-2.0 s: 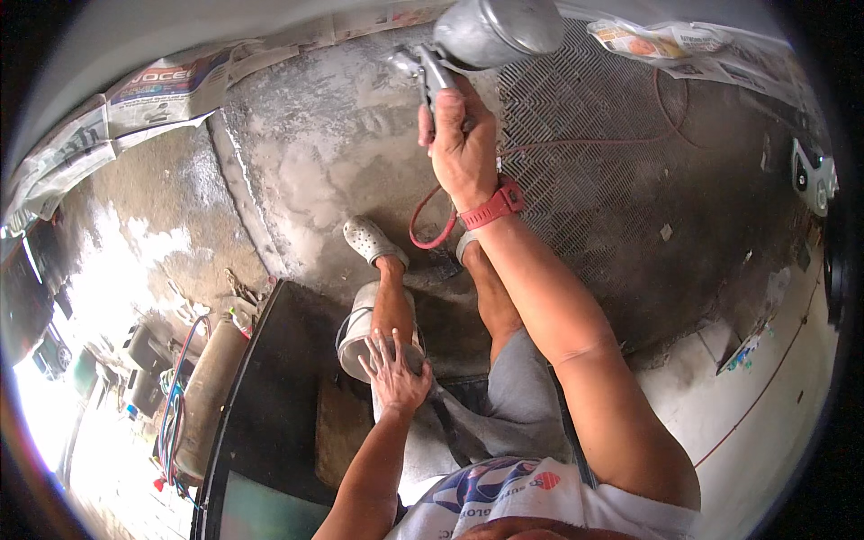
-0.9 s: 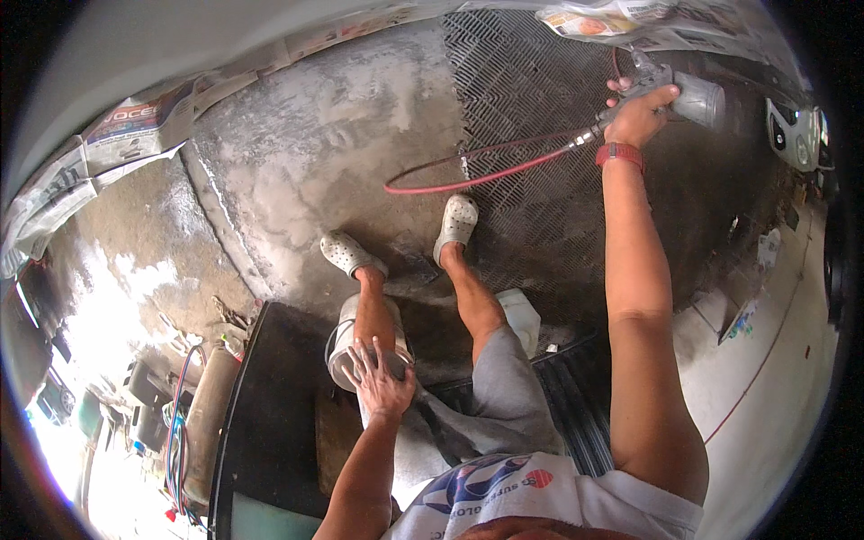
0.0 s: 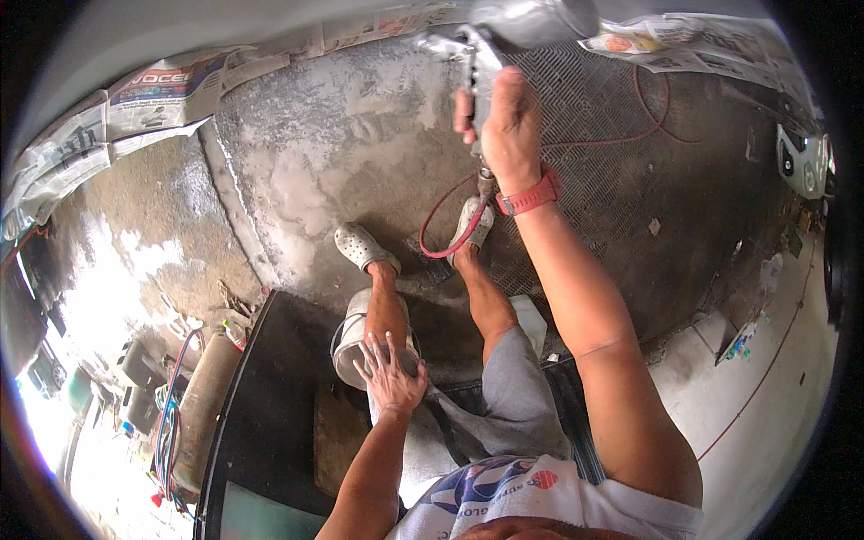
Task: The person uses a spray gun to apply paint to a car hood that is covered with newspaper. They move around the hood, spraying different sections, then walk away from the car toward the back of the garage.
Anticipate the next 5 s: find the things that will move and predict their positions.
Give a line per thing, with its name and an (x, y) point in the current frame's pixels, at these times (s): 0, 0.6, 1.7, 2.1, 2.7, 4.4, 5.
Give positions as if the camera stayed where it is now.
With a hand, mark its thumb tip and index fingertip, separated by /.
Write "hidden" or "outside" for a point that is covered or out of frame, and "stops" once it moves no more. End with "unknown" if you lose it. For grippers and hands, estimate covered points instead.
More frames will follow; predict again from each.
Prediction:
silver paint spray gun with cup and red air hose: (491, 49) (697, 117) (558, 34) (740, 119) (701, 76) (767, 94) (225, 67)
left hand: (421, 365)/(384, 334) (419, 363)/(381, 332) (355, 378)/(348, 373) (361, 399)/(355, 390) (367, 406)/(360, 393) (385, 390)/(379, 376) (410, 409)/(410, 399)
right hand: (515, 64)/(460, 91) (711, 114)/(671, 107) (558, 63)/(501, 94) (742, 128)/(697, 124) (698, 89)/(631, 106) (796, 111)/(707, 93) (222, 160)/(240, 63)

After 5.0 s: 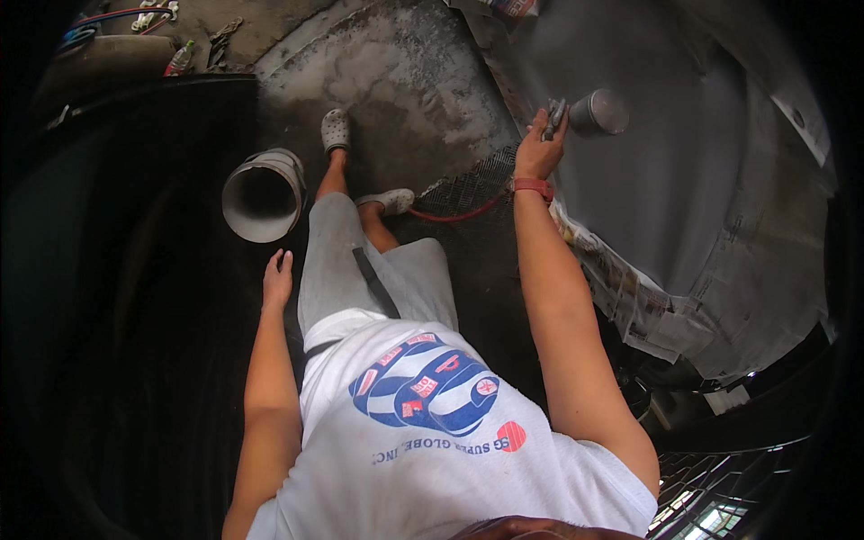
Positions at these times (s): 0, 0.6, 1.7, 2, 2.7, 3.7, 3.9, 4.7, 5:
silver paint spray gun with cup and red air hose: (574, 116) (545, 87) (558, 66) (577, 64) (653, 135) (676, 181) (688, 183) (754, 202) (743, 236)
left hand: (288, 252)/(279, 249) (279, 225)/(272, 226) (262, 169)/(257, 170) (261, 159)/(255, 160) (269, 133)/(258, 133) (430, 120)/(416, 103) (575, 159)/(564, 161) (658, 160)/(650, 169) (667, 193)/(658, 198)
right hand: (543, 109)/(565, 108) (516, 73)/(540, 78) (522, 46)/(546, 56) (545, 43)/(561, 53) (642, 128)/(621, 109) (673, 184)/(649, 150) (685, 191)/(657, 161) (761, 205)/(733, 172) (753, 242)/(731, 204)

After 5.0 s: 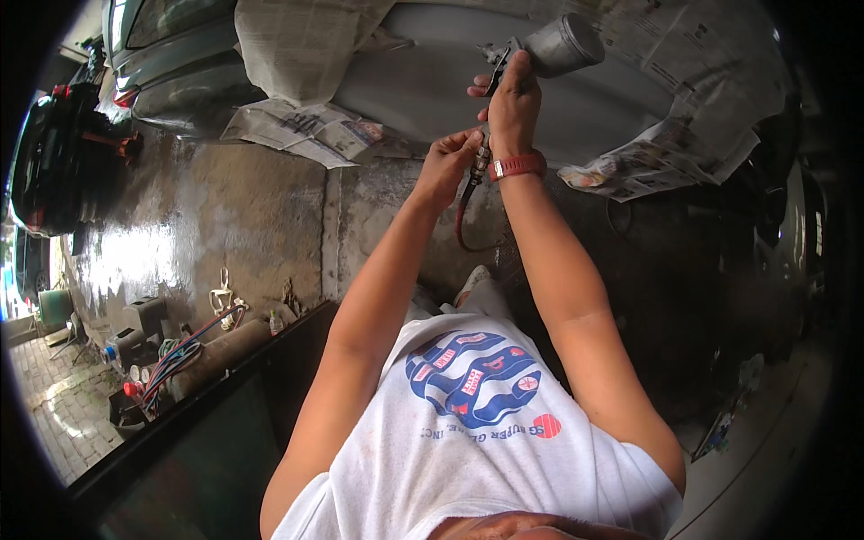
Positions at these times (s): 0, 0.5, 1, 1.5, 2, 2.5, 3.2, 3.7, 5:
silver paint spray gun with cup and red air hose: (527, 57) (503, 34) (625, 81) (602, 66) (614, 60) (698, 131) (688, 142) (563, 88) (618, 146)
left hand: (477, 133)/(488, 137) (467, 120)/(479, 120) (417, 239)/(414, 238) (388, 326)/(380, 329) (395, 309)/(386, 311) (400, 325)/(394, 327) (403, 324)/(395, 325) (391, 323)/(384, 326) (401, 324)/(394, 327)
right hand: (523, 51)/(497, 65) (508, 31)/(476, 60) (630, 78)/(593, 89) (605, 65)/(572, 85) (616, 54)/(585, 66) (703, 125)/(676, 126) (691, 141)/(661, 144) (567, 97)/(531, 105) (612, 154)/(593, 159)

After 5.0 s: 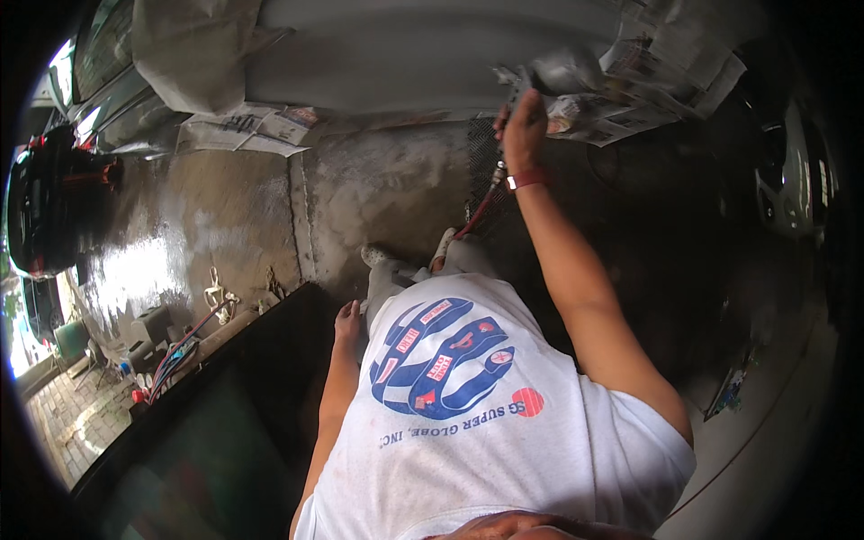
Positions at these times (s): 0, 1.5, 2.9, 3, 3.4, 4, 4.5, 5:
silver paint spray gun with cup and red air hose: (537, 78) (611, 140) (489, 171) (478, 174) (457, 213) (558, 218) (618, 220) (663, 287)
left hand: (357, 300)/(354, 303) (355, 293)/(350, 296) (468, 174)/(469, 152) (459, 182)/(457, 164) (454, 234)/(440, 219) (556, 235)/(540, 224) (621, 246)/(607, 237) (669, 303)/(658, 300)
right hand: (529, 88)/(511, 99) (600, 133)/(572, 141) (483, 242)/(497, 208) (526, 258)/(537, 238) (604, 367)/(607, 368) (665, 256)/(664, 247) (696, 260)/(696, 259) (716, 193)/(714, 192)

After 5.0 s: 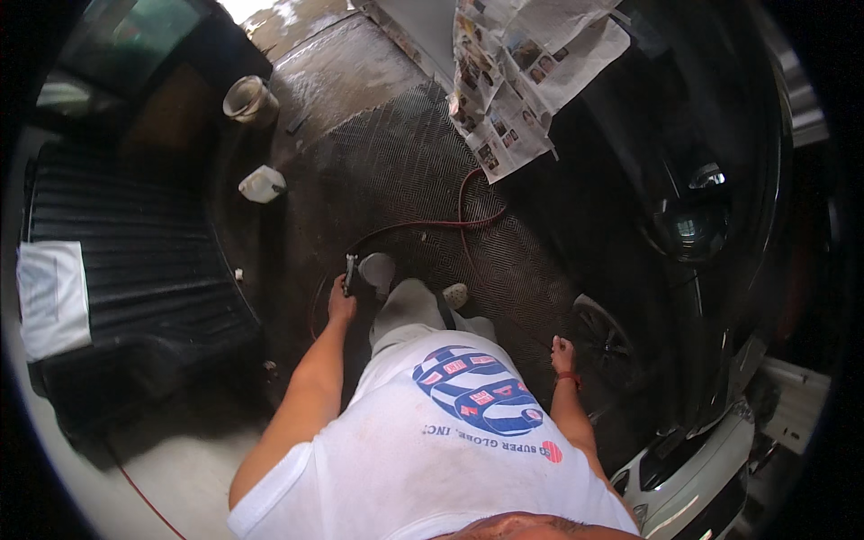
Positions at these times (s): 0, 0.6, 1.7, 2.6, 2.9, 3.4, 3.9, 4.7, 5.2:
silver paint spray gun with cup and red air hose: (363, 273) (422, 402) (431, 350) (419, 367) (417, 362) (433, 363) (435, 362) (422, 365) (428, 366)
left hand: (349, 296)/(344, 275) (419, 417)/(408, 407) (428, 366)/(420, 359) (424, 378)/(412, 376) (422, 375)/(414, 373) (436, 375)/(427, 372) (438, 374)/(428, 372) (426, 379)/(416, 376) (431, 378)/(423, 375)
right hand: (554, 335)/(556, 339) (511, 377)/(517, 362) (515, 343)/(515, 332) (497, 330)/(494, 318) (499, 330)/(495, 316) (504, 332)/(499, 319) (503, 330)/(498, 317) (502, 336)/(496, 322) (503, 340)/(497, 326)

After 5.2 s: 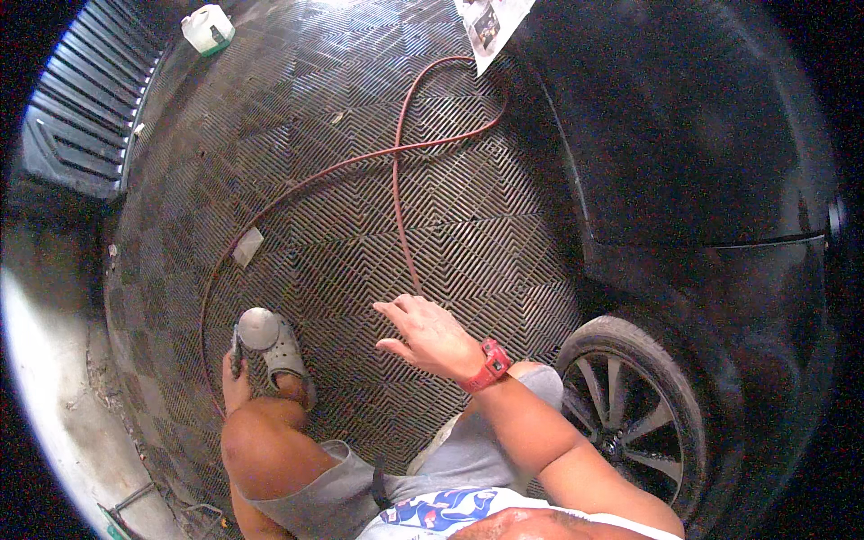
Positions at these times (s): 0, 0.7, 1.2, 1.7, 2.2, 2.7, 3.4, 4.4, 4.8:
silver paint spray gun with cup and red air hose: (248, 337) (196, 275) hidden hidden hidden hidden hidden outside outside
left hand: (243, 360)/(234, 348) (181, 303)/(176, 285) unknown
right hand: (383, 344)/(382, 304) (339, 346)/(351, 313) unknown

